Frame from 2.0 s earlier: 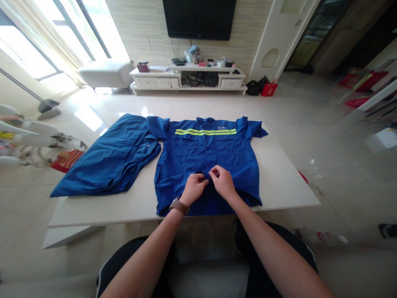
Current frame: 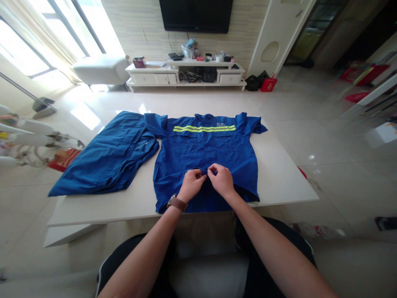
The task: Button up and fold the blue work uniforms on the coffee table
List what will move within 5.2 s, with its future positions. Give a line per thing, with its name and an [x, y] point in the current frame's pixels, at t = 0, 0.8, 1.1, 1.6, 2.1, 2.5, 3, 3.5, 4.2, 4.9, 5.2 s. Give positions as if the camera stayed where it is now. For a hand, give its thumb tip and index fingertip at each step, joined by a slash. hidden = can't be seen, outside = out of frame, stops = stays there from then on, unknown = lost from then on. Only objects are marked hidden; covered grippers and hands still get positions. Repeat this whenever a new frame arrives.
left hand: [206, 176]/[200, 181] [207, 175]/[202, 179] [207, 175]/[205, 178] [208, 175]/[204, 177] [207, 173]/[204, 172] [205, 174]/[203, 173] [189, 185]/[195, 166] [193, 208]/[194, 211] [206, 196]/[211, 193] [208, 189]/[209, 191] [211, 186]/[206, 186]
right hand: [210, 170]/[207, 171] [209, 171]/[207, 169] [207, 171]/[206, 172] [208, 169]/[208, 169] [210, 167]/[212, 165] [216, 165]/[218, 162] [218, 163]/[221, 161] [231, 165]/[233, 162] [213, 198]/[211, 192] [219, 186]/[212, 185] [218, 183]/[211, 180]

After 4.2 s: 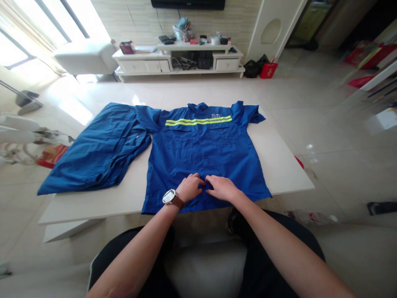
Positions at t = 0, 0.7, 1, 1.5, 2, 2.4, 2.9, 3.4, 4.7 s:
blue work shirt with yellow reflective stripes: [202, 151] [202, 152] [202, 152] [200, 153] [202, 153] [202, 153] [201, 153] [201, 153] [202, 162]
left hand: [201, 189]/[206, 186] [202, 182]/[203, 184] [205, 179]/[200, 179] [199, 175]/[202, 173] [200, 175]/[203, 175] [202, 176]/[204, 178] [200, 179]/[204, 178] [192, 205]/[196, 197] [197, 186]/[197, 189]
right hand: [207, 191]/[206, 185] [213, 179]/[206, 178] [212, 176]/[205, 173] [205, 174]/[203, 173] [207, 172]/[204, 173] [207, 171]/[206, 173] [214, 168]/[213, 169] [203, 176]/[204, 181] [205, 188]/[199, 182]

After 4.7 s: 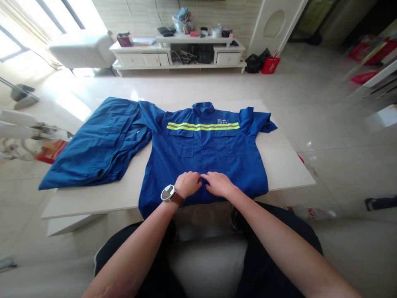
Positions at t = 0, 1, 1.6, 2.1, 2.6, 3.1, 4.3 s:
left hand: [199, 181]/[199, 184] [198, 173]/[199, 171] [199, 171]/[202, 171] [201, 173]/[204, 174] [202, 174]/[205, 176] stops
right hand: [207, 184]/[201, 178] [210, 175]/[202, 172] [207, 168]/[203, 168] [208, 168]/[206, 169] [208, 169]/[207, 169] stops

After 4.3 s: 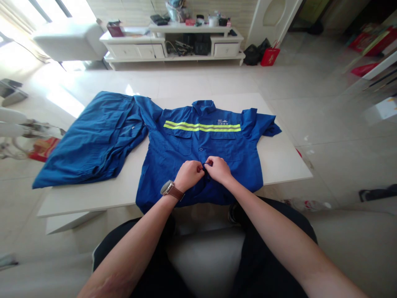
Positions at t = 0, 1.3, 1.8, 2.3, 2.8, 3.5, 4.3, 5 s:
blue work shirt with yellow reflective stripes: [202, 155] [201, 156] [203, 159] [205, 164] [205, 163] [206, 164] [206, 165] [204, 168]
left hand: [201, 171]/[202, 174] [195, 179]/[196, 167] [198, 181]/[198, 173] [200, 178]/[200, 175] [203, 166]/[202, 163] [204, 159]/[207, 157] [205, 169]/[204, 168] [202, 158]/[200, 153]
right hand: [208, 164]/[207, 165] [201, 176]/[197, 169] [203, 176]/[197, 166] [206, 169]/[207, 169] [209, 163]/[206, 159] [211, 157]/[208, 158] [215, 159]/[212, 157] [215, 159]/[213, 157]

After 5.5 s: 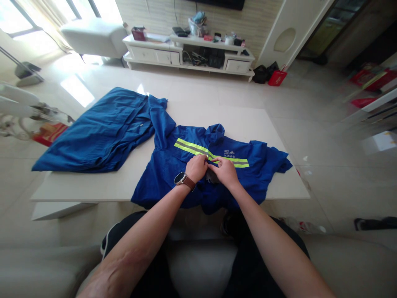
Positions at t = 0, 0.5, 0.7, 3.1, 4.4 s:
blue work shirt with yellow reflective stripes: [207, 175] [207, 176] [208, 177] [211, 160] [208, 137]
left hand: [205, 162]/[208, 161] [207, 163]/[210, 162] [208, 163]/[211, 164] [196, 197]/[198, 166] [202, 184]/[206, 166]
right hand: [207, 164]/[210, 163] [216, 161]/[213, 161] [216, 160]/[213, 162] [216, 142]/[218, 135] [218, 133]/[224, 130]

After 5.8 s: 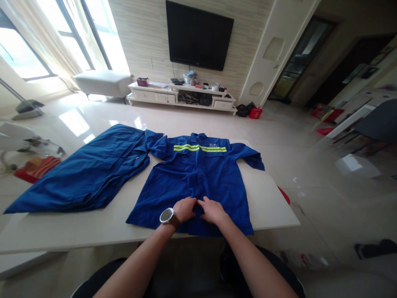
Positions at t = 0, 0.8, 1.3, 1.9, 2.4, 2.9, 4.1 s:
left hand: [195, 216]/[197, 206] [157, 173]/[157, 178] [182, 184]/[182, 185] [185, 203]/[183, 198] [175, 201]/[170, 199] [169, 173]/[162, 170] [193, 220]/[197, 218]
right hand: [202, 216]/[197, 204] [209, 213]/[199, 204] [207, 207]/[201, 206] [255, 177]/[257, 178] unknown

